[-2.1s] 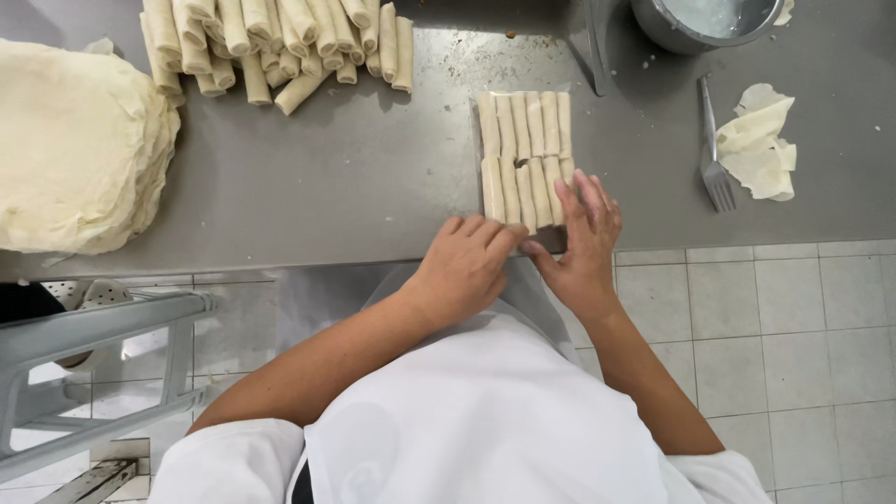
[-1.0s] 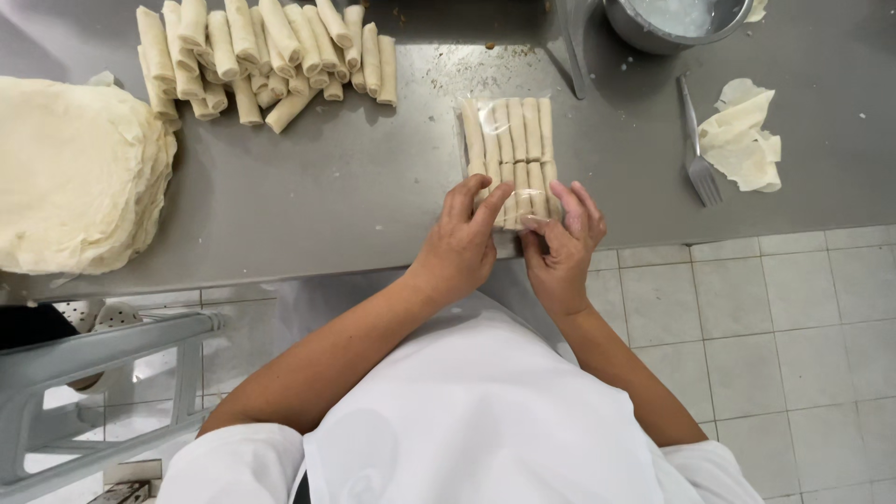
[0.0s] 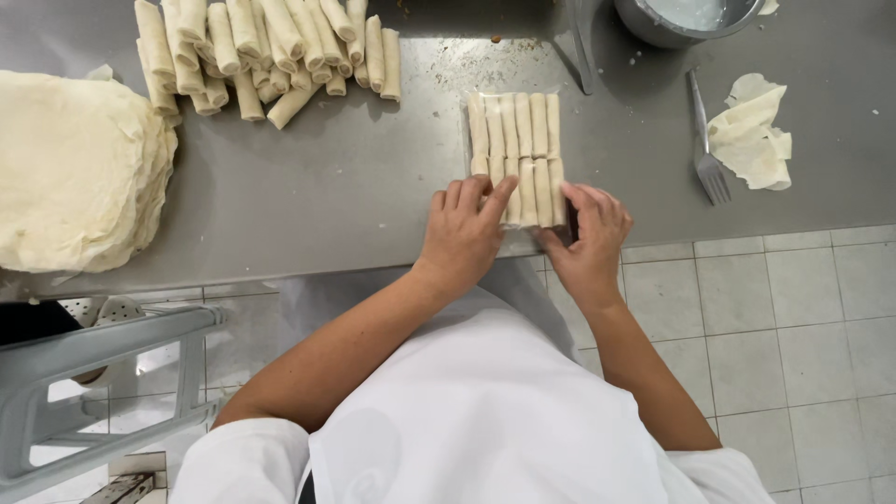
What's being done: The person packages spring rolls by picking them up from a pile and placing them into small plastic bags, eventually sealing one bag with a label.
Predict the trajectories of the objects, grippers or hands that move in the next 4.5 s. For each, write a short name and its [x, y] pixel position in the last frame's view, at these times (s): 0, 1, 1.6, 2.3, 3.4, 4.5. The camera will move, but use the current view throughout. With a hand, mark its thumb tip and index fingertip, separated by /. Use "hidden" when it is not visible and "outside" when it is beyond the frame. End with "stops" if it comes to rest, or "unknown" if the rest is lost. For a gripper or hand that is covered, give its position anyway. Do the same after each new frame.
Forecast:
pink paper label: hidden outside outside [423, 128] [602, 225] [554, 281]
pink paper label: hidden hidden hidden [415, 110] outside outside
left hand: [495, 225]/[510, 182] outside outside [394, 92]/[411, 69] outside [526, 247]/[518, 246]
right hand: [528, 230]/[562, 187] [587, 190]/[584, 187] [587, 189]/[582, 190] [567, 186]/[559, 174] [632, 217]/[632, 218] [569, 272]/[572, 279]

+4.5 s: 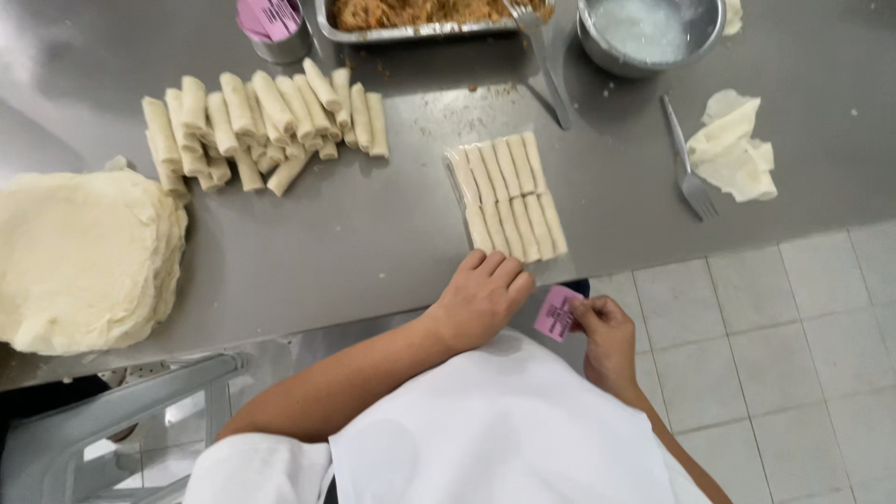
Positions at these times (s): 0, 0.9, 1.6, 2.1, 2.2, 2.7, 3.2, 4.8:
filled bag of spring rolls: [507, 200] [516, 209] [519, 231] [573, 367] [550, 292] [496, 221] [499, 246] [807, 164]
pink paper label: [557, 312] [540, 211] [526, 227] [573, 362] [546, 294] hidden hidden hidden
left hand: [524, 286]/[516, 286] [549, 267]/[547, 249] [517, 324]/[527, 325] [461, 293]/[474, 287] [434, 261]/[448, 255] [477, 305]/[470, 272] [487, 322]/[480, 319] [219, 128]/[234, 110]
right hand: [571, 301]/[575, 308] [609, 244]/[561, 227] [555, 279]/[553, 288] [615, 277]/[614, 292] [603, 249]/[601, 248] [528, 300]/[546, 279] [554, 327]/[546, 326] [791, 184]/[796, 163]

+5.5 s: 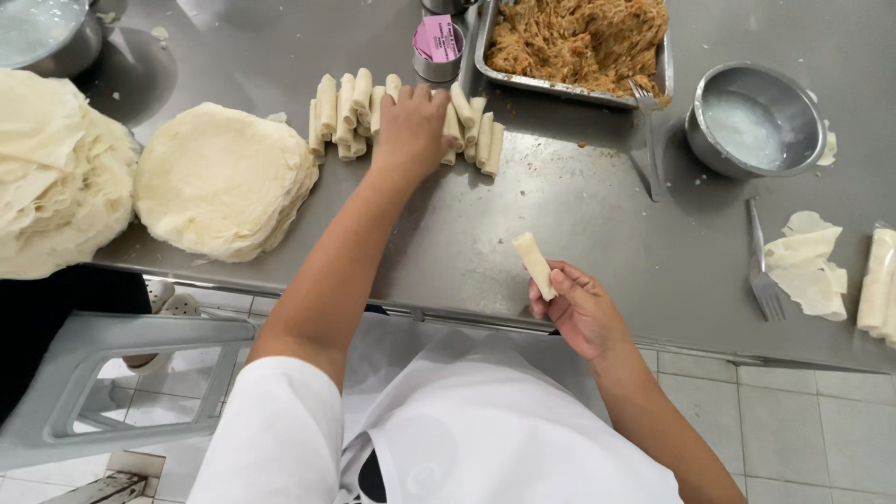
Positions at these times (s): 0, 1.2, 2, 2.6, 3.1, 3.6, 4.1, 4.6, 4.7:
spring roll: [533, 266] [487, 256] [494, 253] [493, 259] [508, 241] [509, 242] [509, 242] [509, 242] [501, 236]
spring roll: hidden [474, 262] [486, 275] [483, 266] [499, 250] stops
spring roll: hidden hidden hidden hidden hidden [408, 95] [508, 273] [497, 269] [499, 268]
left hand: [450, 147]/[443, 105] [469, 262]/[474, 240] [466, 274]/[468, 261] [472, 266]/[482, 229] [410, 122]/[394, 102] [371, 96]/[385, 90] [481, 268]/[491, 257] [476, 263]/[475, 255] [477, 260]/[477, 251]
right hand: [553, 273]/[532, 267] [486, 279]/[489, 253] [511, 266]/[501, 247] [487, 278]/[493, 254] [507, 257]/[511, 238] [505, 264]/[525, 214] [531, 275]/[527, 266] [513, 272]/[528, 235] [487, 286]/[505, 236]

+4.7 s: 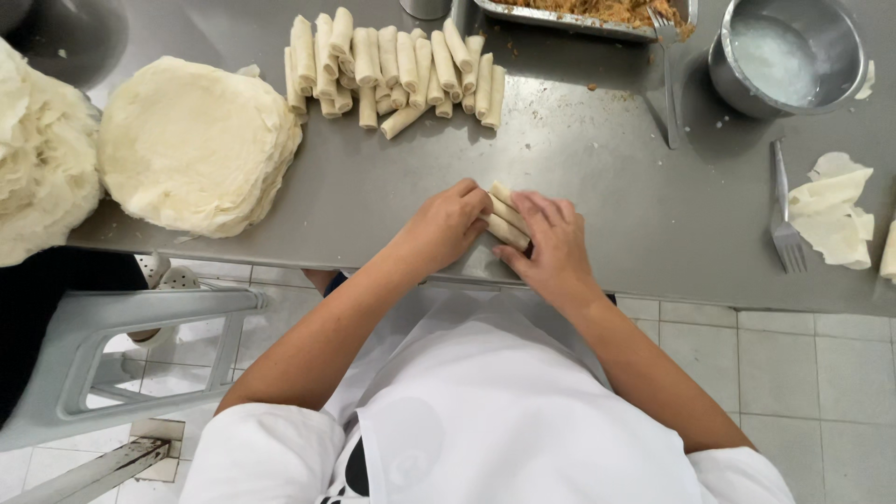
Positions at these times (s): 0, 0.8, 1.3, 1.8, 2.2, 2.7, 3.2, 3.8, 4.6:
clear plastic bag: hidden hidden hidden hidden hidden hidden outside [495, 178] [513, 192]
spring roll: [507, 197] [508, 196] [515, 199] [503, 193] [503, 187] [506, 184] [508, 188] [507, 201] [585, 273]
spring roll: [507, 214] [505, 209] [511, 214] [498, 207] [497, 201] [499, 198] [500, 200] [498, 212] hidden
spring roll: [505, 232] [501, 226] [505, 230] [499, 223] [492, 212] [493, 209] [495, 211] [494, 225] hidden
spring roll: hidden [364, 18] [468, 212] [499, 239] [489, 226] [490, 223] [491, 225] [490, 239] [570, 287]
left hand: [482, 224]/[481, 214] [334, 35]/[341, 26] [445, 225]/[446, 208] [476, 235]/[478, 226] [493, 51]/[491, 38] outside outside [479, 166]/[484, 166] [536, 257]/[546, 251]
right hand: [493, 252]/[512, 198] [496, 241]/[516, 192] [552, 209]/[546, 176] [485, 251]/[499, 198] [498, 233]/[500, 206] [499, 233]/[498, 205] [500, 235]/[500, 205] [498, 244]/[497, 205] [593, 290]/[585, 260]

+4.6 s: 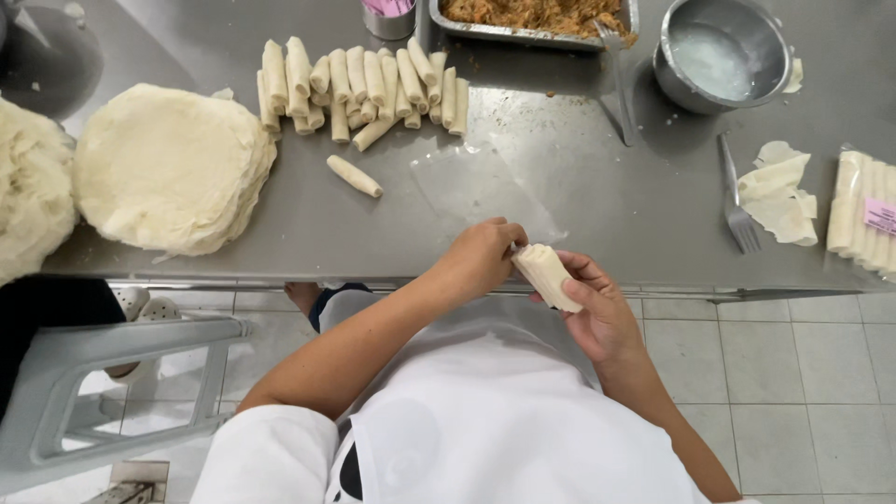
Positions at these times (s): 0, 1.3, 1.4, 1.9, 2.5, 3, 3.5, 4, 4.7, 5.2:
clear plastic bag: [483, 196] [472, 197] [496, 210] [531, 222] [563, 283] [563, 265] [565, 254] [550, 248] [552, 200] [552, 200]
spring roll: [556, 266] [533, 215] [548, 209] [547, 208] hidden hidden hidden [549, 225] [573, 158] [573, 158]
spring roll: hidden [517, 220] [533, 213] [532, 214] hidden hidden hidden [538, 232] [561, 161] [561, 161]
spring roll: hidden [506, 225] [521, 217] [519, 222] hidden hidden hidden [529, 238] [548, 163] [548, 163]
spring roll: [543, 281] [497, 229] [512, 223] [508, 229] hidden hidden hidden [516, 244] [533, 167] [533, 167]
left hand: [509, 255]/[519, 249] [565, 260]/[563, 268] [557, 267]/[557, 273] [573, 303]/[568, 305] [508, 286]/[513, 287] [482, 248]/[497, 232] [488, 242]/[528, 217] [523, 207]/[517, 196] [423, 82]/[413, 69] [454, 228]/[469, 238]
right hand: [564, 282]/[556, 255] [568, 240]/[545, 229] [562, 231]/[541, 214] [571, 217]/[546, 194] [526, 299]/[530, 247] [525, 273]/[509, 240] [532, 263]/[520, 235] [532, 290]/[533, 283] [613, 312]/[591, 281] [489, 261]/[475, 233]

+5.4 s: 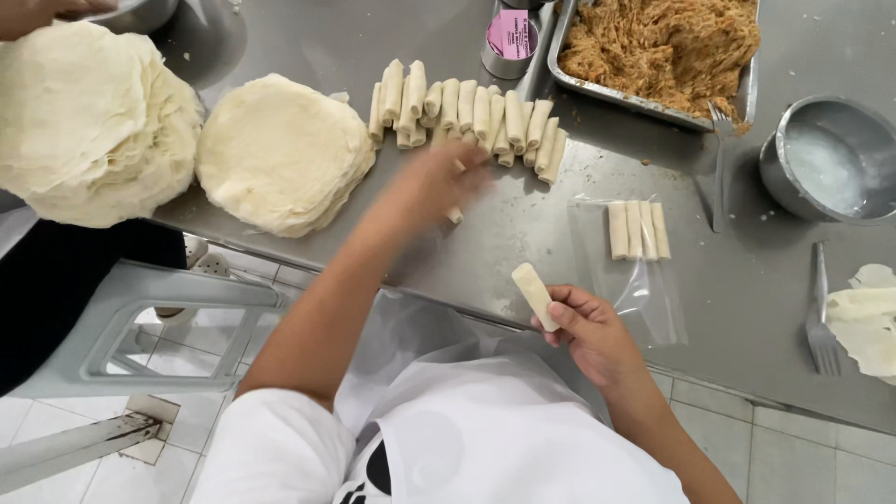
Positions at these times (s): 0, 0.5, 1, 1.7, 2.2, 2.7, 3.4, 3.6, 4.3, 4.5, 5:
spring roll: [535, 295] [559, 278] [520, 258] [536, 260] [820, 174] [860, 242] [663, 325] [638, 286] [630, 265] [626, 263] [610, 229]
spring roll: hidden [435, 80] [506, 282] [528, 269] [811, 180] [848, 247] [647, 325] [623, 292] [615, 271] [613, 268] [595, 233]
left hand: [492, 179]/[488, 162] [410, 95]/[421, 85] [488, 277]/[496, 264] [518, 273]/[520, 240] [528, 285]/[529, 268] [523, 279]/[527, 267] [525, 271]/[538, 252] [568, 229]/[583, 208] [574, 220]/[582, 213] [568, 219]/[575, 210] [651, 318]/[667, 304]
right hand: [553, 305]/[535, 297] [568, 298]/[560, 281] [534, 276]/[531, 249] [534, 284]/[536, 256] [819, 182]/[844, 180] [868, 256]/[863, 245] [650, 343]/[704, 317] [620, 315]/[644, 286] [620, 288]/[630, 264] [607, 286]/[636, 262] [598, 279]/[604, 263]

